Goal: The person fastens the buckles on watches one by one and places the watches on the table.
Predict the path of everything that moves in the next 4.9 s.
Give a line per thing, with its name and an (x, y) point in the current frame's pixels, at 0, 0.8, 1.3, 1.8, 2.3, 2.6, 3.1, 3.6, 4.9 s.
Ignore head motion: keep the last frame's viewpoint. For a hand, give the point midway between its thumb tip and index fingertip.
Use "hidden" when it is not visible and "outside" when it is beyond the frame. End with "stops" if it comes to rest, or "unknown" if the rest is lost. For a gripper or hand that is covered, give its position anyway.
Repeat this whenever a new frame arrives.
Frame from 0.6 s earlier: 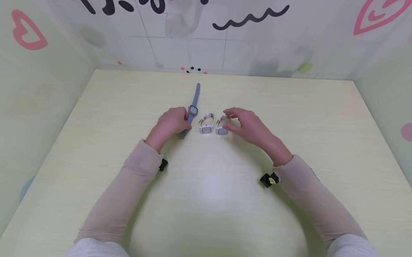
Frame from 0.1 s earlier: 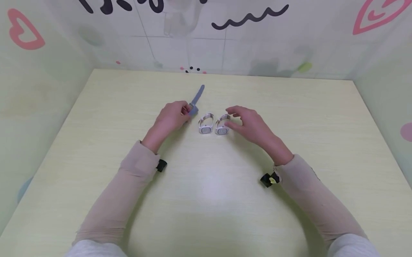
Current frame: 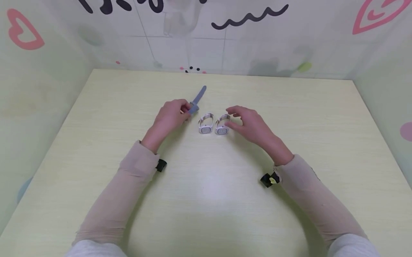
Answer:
blue-purple wristwatch: (194, 109) (200, 98) (205, 97) (215, 101) (228, 114) (232, 122) (229, 125) (234, 119) (224, 105)
left hand: (186, 113) (190, 103) (195, 103) (202, 106) (213, 117) (216, 126) (210, 129) (207, 118) (183, 96)
right hand: (221, 117) (221, 117) (223, 115) (222, 111) (222, 104) (219, 108) (226, 108) (236, 97) (241, 89)

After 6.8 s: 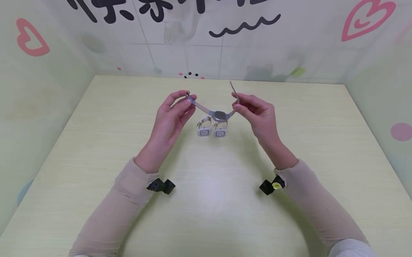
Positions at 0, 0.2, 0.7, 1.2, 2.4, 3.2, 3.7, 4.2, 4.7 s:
blue-purple wristwatch: (220, 116) (219, 117) (219, 119) (219, 121) (221, 126) (223, 128) (221, 131) (214, 130) (213, 126)
left hand: (183, 97) (185, 98) (187, 99) (191, 101) (207, 112) (214, 115) (216, 120) (214, 122) (212, 124)
right hand: (228, 100) (227, 101) (225, 106) (221, 110) (218, 118) (217, 114) (216, 119) (217, 116) (221, 112)

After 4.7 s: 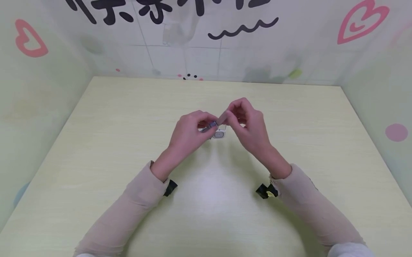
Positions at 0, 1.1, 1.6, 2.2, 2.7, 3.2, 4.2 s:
blue-purple wristwatch: (212, 126) (212, 127) (208, 132) (208, 134) (208, 135) (210, 125) (213, 132)

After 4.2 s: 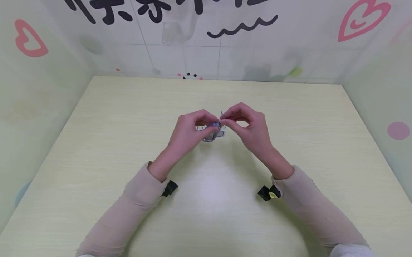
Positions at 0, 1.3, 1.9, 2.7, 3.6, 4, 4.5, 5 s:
left hand: (212, 125) (209, 124) (210, 125) (212, 126) (211, 129) (209, 126) (206, 127) (200, 125)
right hand: (217, 119) (216, 126) (217, 128) (216, 129) (216, 125) (213, 127) stops

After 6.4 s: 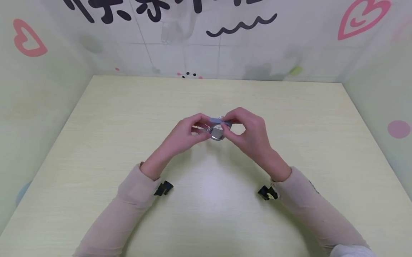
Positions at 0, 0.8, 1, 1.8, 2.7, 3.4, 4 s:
blue-purple wristwatch: (218, 128) (214, 130) (213, 130) (212, 130) (217, 130) (216, 121) (216, 115)
left hand: (207, 129) (204, 125) (204, 125) (203, 125) (209, 125) (203, 115) (202, 112)
right hand: (217, 123) (214, 125) (214, 125) (215, 124) (216, 122) (213, 121) (213, 114)

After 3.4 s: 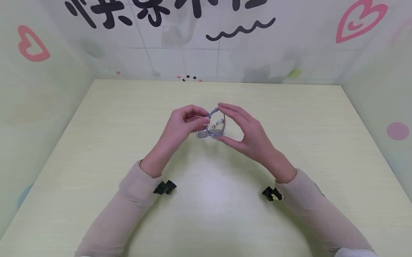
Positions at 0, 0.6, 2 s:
blue-purple wristwatch: (216, 124) (215, 118) (217, 107)
left hand: (203, 117) (201, 114) (206, 107)
right hand: (213, 124) (213, 116) (214, 104)

